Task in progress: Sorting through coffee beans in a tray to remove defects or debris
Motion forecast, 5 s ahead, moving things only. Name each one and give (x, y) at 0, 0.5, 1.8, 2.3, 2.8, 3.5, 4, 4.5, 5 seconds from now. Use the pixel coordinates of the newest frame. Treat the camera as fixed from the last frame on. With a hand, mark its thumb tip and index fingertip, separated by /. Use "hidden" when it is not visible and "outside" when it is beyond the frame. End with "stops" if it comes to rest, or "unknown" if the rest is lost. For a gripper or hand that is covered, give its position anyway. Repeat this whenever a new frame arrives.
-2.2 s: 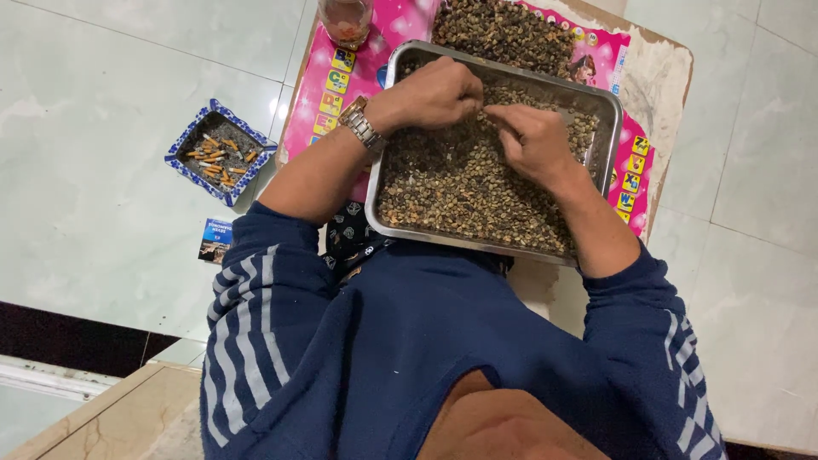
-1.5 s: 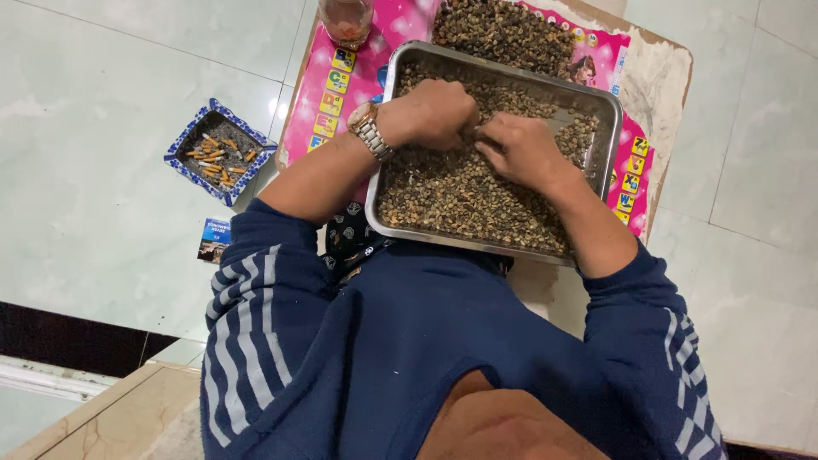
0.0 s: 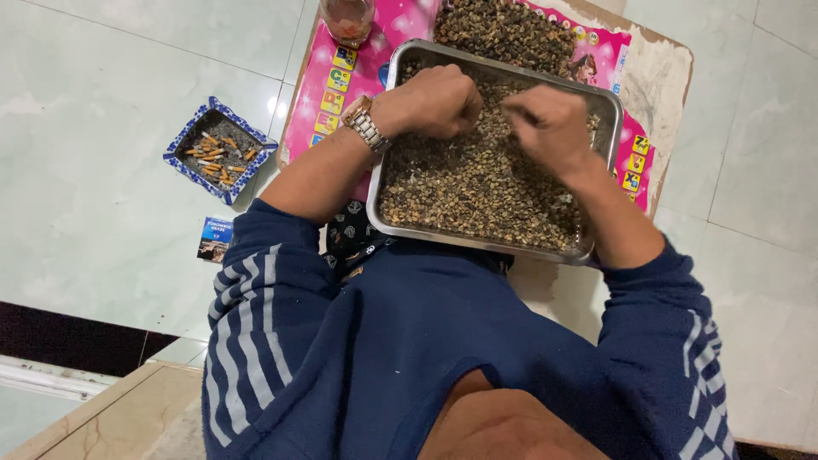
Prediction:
left hand: (457, 123)/(464, 127) (457, 151)/(475, 127) (457, 119)/(460, 103) (473, 107)/(472, 109) (478, 105)/(483, 108) (461, 125)/(468, 127) (468, 151)/(467, 154) (456, 123)/(466, 126) (458, 153)/(465, 148)
right hand: (510, 107)/(502, 109) (528, 54)/(518, 30) (497, 122)/(486, 115) (494, 125)/(488, 114) (496, 119)/(490, 118) (500, 117)/(490, 102) (488, 161)/(489, 158) (494, 127)/(491, 122) (498, 144)/(493, 138)

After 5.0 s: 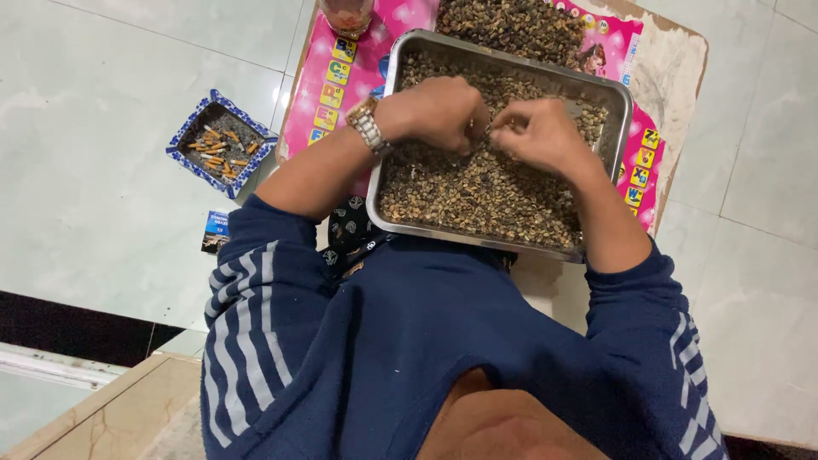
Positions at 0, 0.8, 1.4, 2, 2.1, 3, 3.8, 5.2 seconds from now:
left hand: (462, 146)/(468, 141) (493, 100)/(474, 113) (482, 114)/(479, 113) (465, 135)/(476, 122) (465, 137)/(476, 120) (462, 132)/(470, 119) stops
right hand: (502, 137)/(497, 131) (515, 118)/(512, 119) (514, 100)/(510, 109) (499, 120)/(501, 114) (499, 124)/(501, 117) (495, 136)/(497, 123) stops

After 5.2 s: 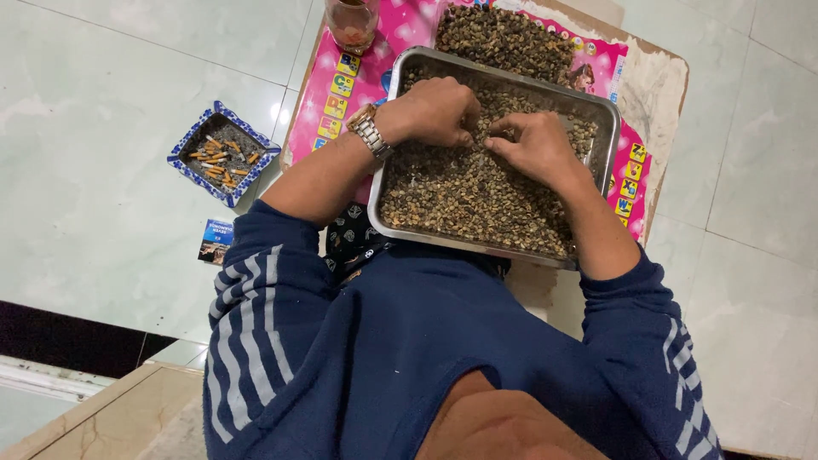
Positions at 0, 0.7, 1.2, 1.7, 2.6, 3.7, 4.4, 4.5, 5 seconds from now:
left hand: (462, 142)/(467, 128) (464, 148)/(468, 133) (465, 150)/(469, 136) (465, 147)/(468, 133) (474, 132)/(465, 130) (462, 118)/(472, 122) (496, 30)/(510, 41) (499, 17)/(513, 28) (457, 95)/(462, 104)
right hand: (493, 145)/(496, 133) (493, 146)/(495, 132) (494, 146)/(498, 133) (495, 146)/(498, 133) (497, 131)/(506, 140) (494, 139)/(502, 145) (494, 136)/(497, 140) (493, 137)/(496, 140) (553, 66)/(552, 86)

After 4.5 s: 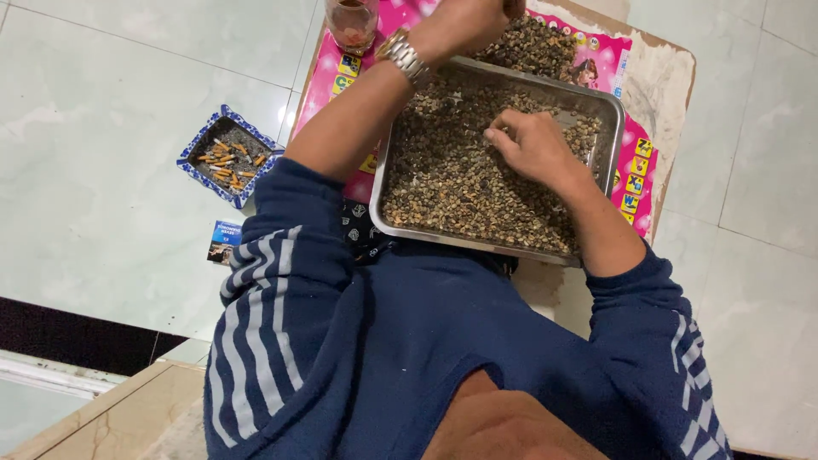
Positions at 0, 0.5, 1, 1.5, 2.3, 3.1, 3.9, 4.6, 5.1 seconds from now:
left hand: (499, 12)/(513, 23) (457, 93)/(462, 101) (455, 168)/(460, 146) (463, 150)/(463, 149) (463, 135)/(472, 134) (464, 131)/(475, 128) (472, 133)/(478, 130) (475, 124)/(475, 129) (471, 129)/(479, 129)
right hand: (494, 135)/(497, 137) (555, 61)/(553, 82) (504, 138)/(508, 122) (487, 165)/(495, 159) (487, 165)/(487, 162) (496, 150)/(491, 147) (497, 136)/(495, 130) stops

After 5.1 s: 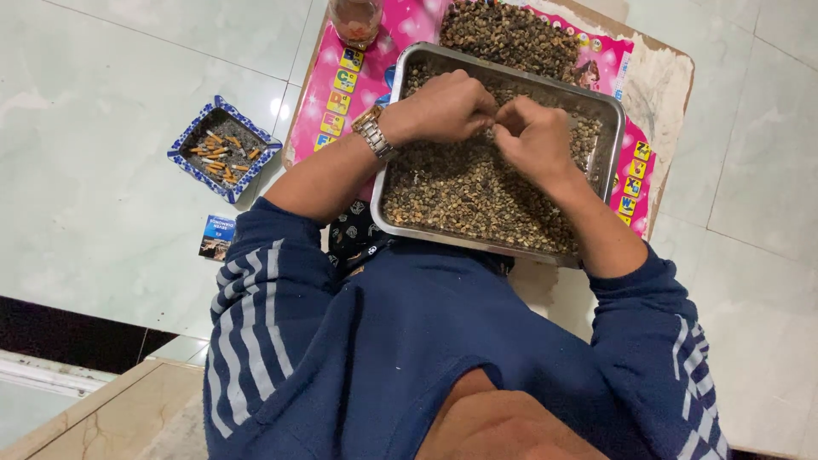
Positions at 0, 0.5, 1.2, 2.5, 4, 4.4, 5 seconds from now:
left hand: (478, 123)/(486, 122) (462, 148)/(455, 144) (456, 136)/(456, 130) (469, 125)/(482, 124) unknown
right hand: (503, 126)/(502, 121) (490, 153)/(489, 140) (498, 147)/(493, 140) (500, 142)/(491, 133) (516, 115)/(514, 118) (538, 57)/(549, 67) (493, 167)/(496, 163)

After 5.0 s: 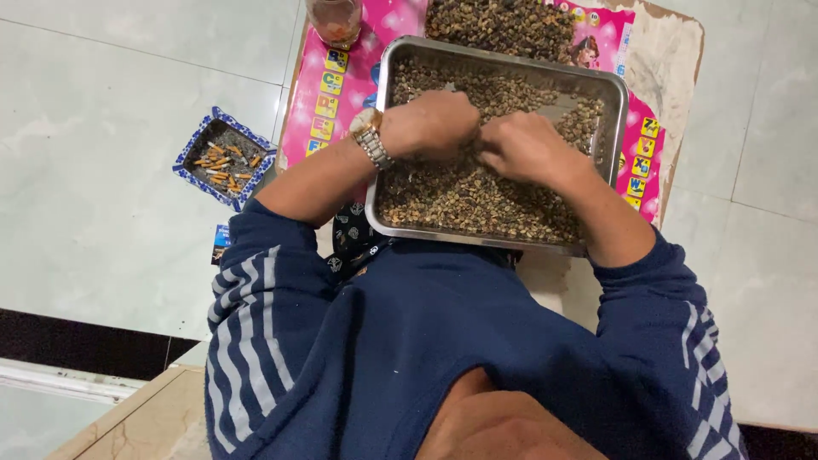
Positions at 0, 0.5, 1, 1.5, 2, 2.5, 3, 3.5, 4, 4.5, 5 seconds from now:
left hand: (449, 149)/(449, 139) (458, 111)/(469, 112) (461, 106)/(472, 106) (474, 68)/(486, 66) (471, 36)/(499, 34) (481, 24)/(496, 22) (474, 43)/(481, 45) (449, 149)/(448, 142) (452, 120)/(455, 125) (460, 114)/(451, 116) (456, 137)/(463, 124)
right hand: (488, 157)/(492, 153) (498, 129)/(492, 122) (497, 126)/(489, 116) (504, 116)/(493, 104) (505, 111)/(499, 88) (518, 97)/(515, 70) (526, 72)/(521, 49) (483, 152)/(486, 150) (497, 141)/(495, 141) (493, 130)/(493, 131) (506, 121)/(486, 109)

